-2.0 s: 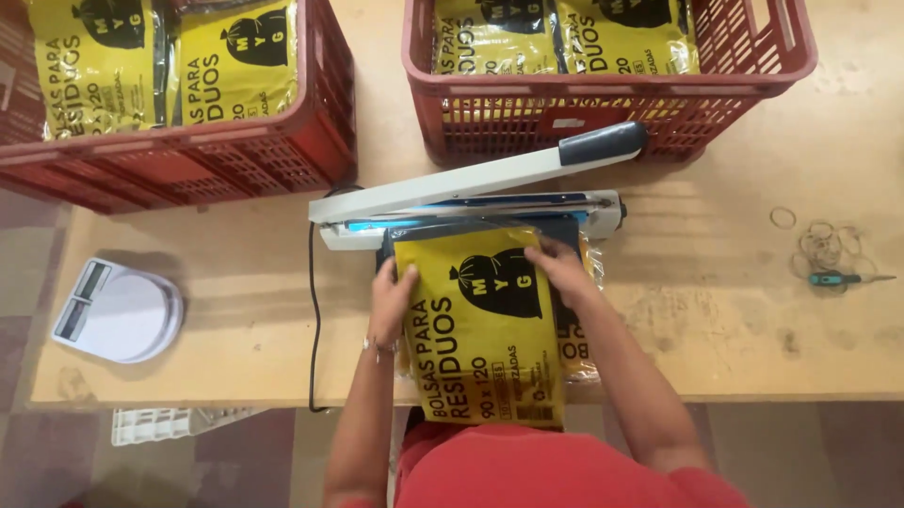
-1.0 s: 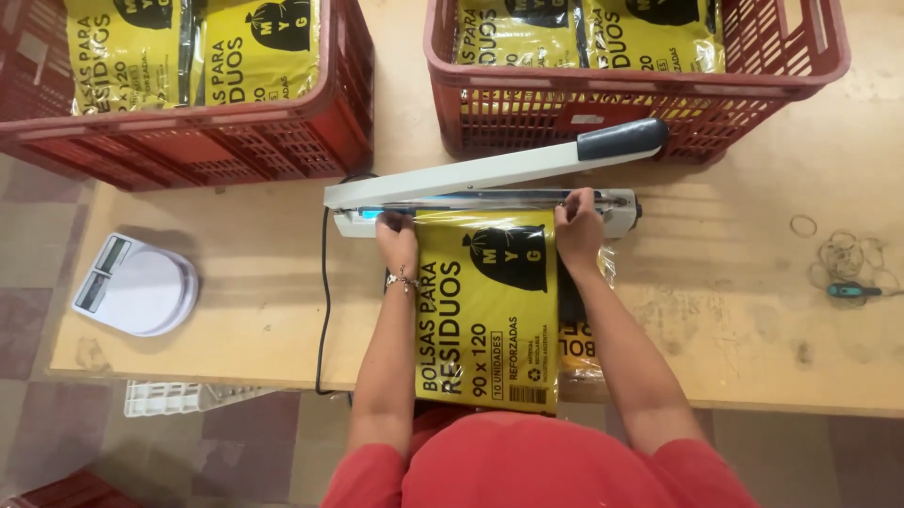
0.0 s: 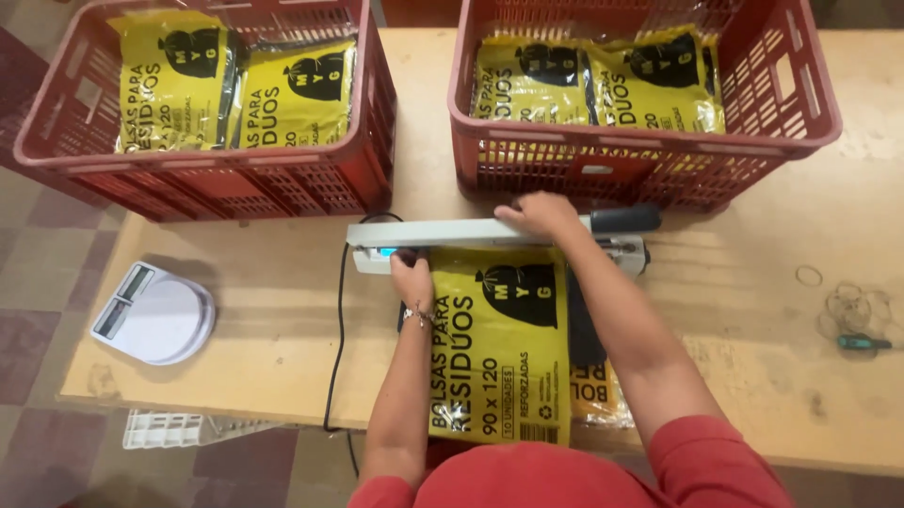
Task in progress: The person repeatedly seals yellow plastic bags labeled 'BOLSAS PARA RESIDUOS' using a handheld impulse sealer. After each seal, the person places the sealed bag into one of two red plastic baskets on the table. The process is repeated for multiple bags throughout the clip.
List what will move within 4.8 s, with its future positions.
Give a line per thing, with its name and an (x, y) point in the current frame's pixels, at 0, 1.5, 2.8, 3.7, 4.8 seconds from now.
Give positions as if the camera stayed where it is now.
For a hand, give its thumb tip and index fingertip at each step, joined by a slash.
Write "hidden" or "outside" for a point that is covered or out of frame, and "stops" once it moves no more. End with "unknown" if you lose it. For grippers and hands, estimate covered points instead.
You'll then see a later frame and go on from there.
yellow packet of waste bags: (500, 343) (498, 347) (503, 358) (520, 371) (734, 185)
left hand: (423, 254)/(415, 254) (452, 277)/(438, 279) (461, 307)/(452, 300) (454, 319)/(458, 310) (347, 371)/(340, 315)
right hand: (492, 211)/(515, 219) (494, 228)/(519, 234) (535, 256)/(532, 241) (553, 295)/(587, 310) (790, 246)/(799, 239)

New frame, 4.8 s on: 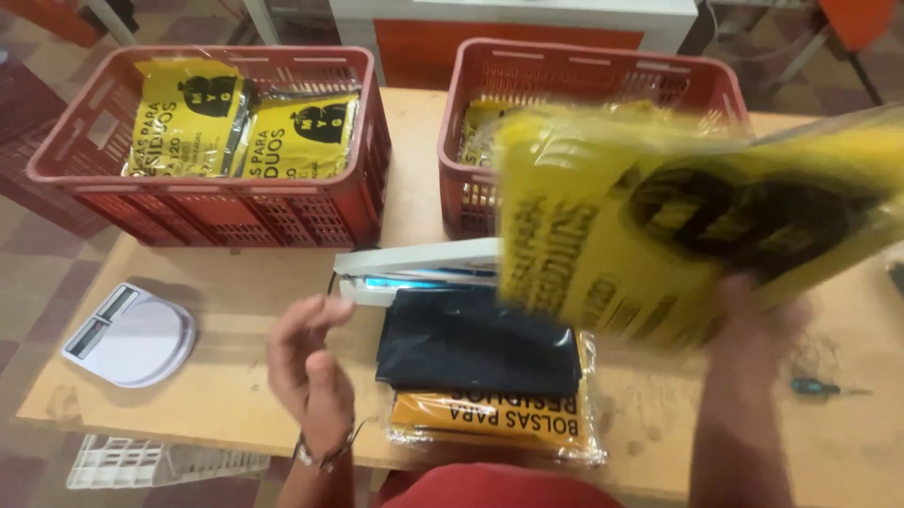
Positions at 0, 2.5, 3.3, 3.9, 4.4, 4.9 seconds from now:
yellow packet of waste bags: (184, 120) (154, 55) (472, 332) (478, 405) (477, 395) (475, 386)
left hand: (322, 352)/(321, 305) (160, 81)/(159, 83) (421, 315)/(412, 279) (434, 340)/(436, 344) (421, 307)/(424, 309) (416, 296)/(415, 292)
right hand: (727, 279)/(735, 273) (418, 326)/(409, 308) (497, 361)/(523, 326) (535, 340)/(533, 334) (553, 318)/(556, 316) (551, 296)/(553, 293)

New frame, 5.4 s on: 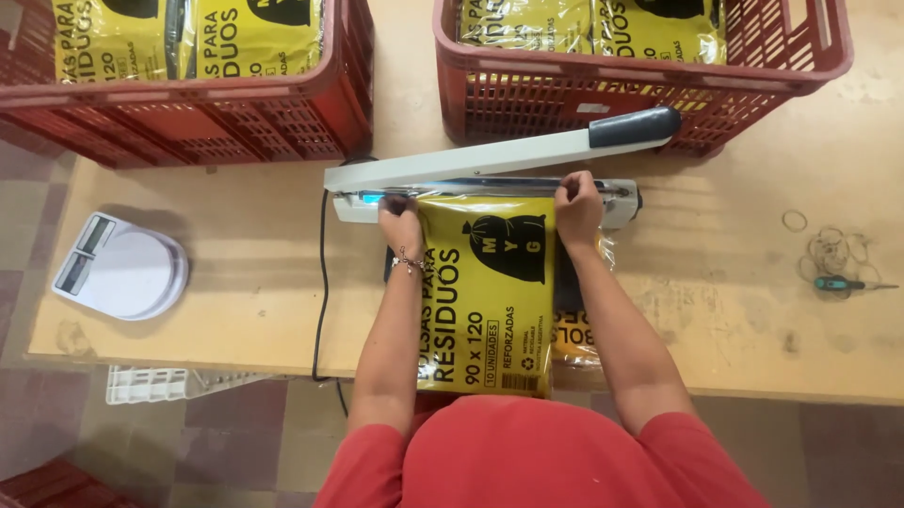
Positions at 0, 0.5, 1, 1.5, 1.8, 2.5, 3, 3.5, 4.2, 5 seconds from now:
yellow packet of waste bags: (484, 294) (486, 292) (485, 292) (482, 293) (483, 292) (484, 296) (483, 294) (481, 296) (484, 307) (495, 319)
left hand: (413, 199)/(405, 200) (412, 198)/(403, 201) (408, 203)/(398, 207) (421, 213)/(413, 218) (429, 211)/(418, 226) (429, 211)/(421, 227) (428, 211)/(415, 222) (432, 211)/(420, 224) (453, 237)/(445, 226) (418, 253)/(422, 263)
right hand: (563, 189)/(564, 184) (520, 170)/(525, 172) (491, 159)/(509, 166) (483, 167)/(509, 173) (485, 169)/(510, 174) (484, 169)/(511, 177) (485, 168)/(512, 175) (485, 168)/(511, 173) (503, 195)/(502, 177) (576, 242)/(592, 202)

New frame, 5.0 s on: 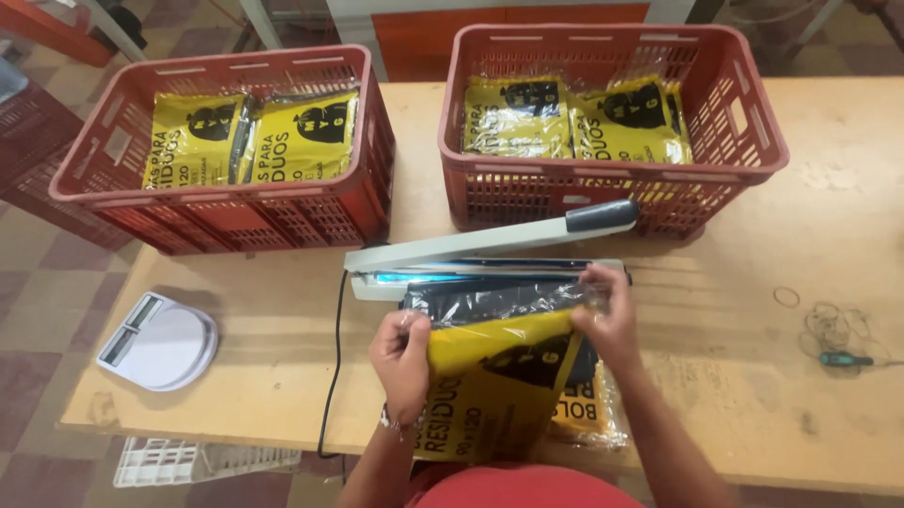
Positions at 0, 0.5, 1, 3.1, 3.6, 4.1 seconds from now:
yellow packet of waste bags: (494, 381) (506, 336) (626, 5) hidden hidden hidden
yellow packet of waste bags: (304, 138) (304, 138) (304, 138) (345, 144) (218, 38) (426, 327)
left hand: (423, 317)/(426, 325) (320, 360)/(314, 356) (217, 473)/(222, 467) (313, 125)/(308, 124) (192, 74)/(186, 70) (347, 292)/(342, 272)
right hand: (567, 310)/(581, 275) (589, 340)/(597, 353) outside unknown

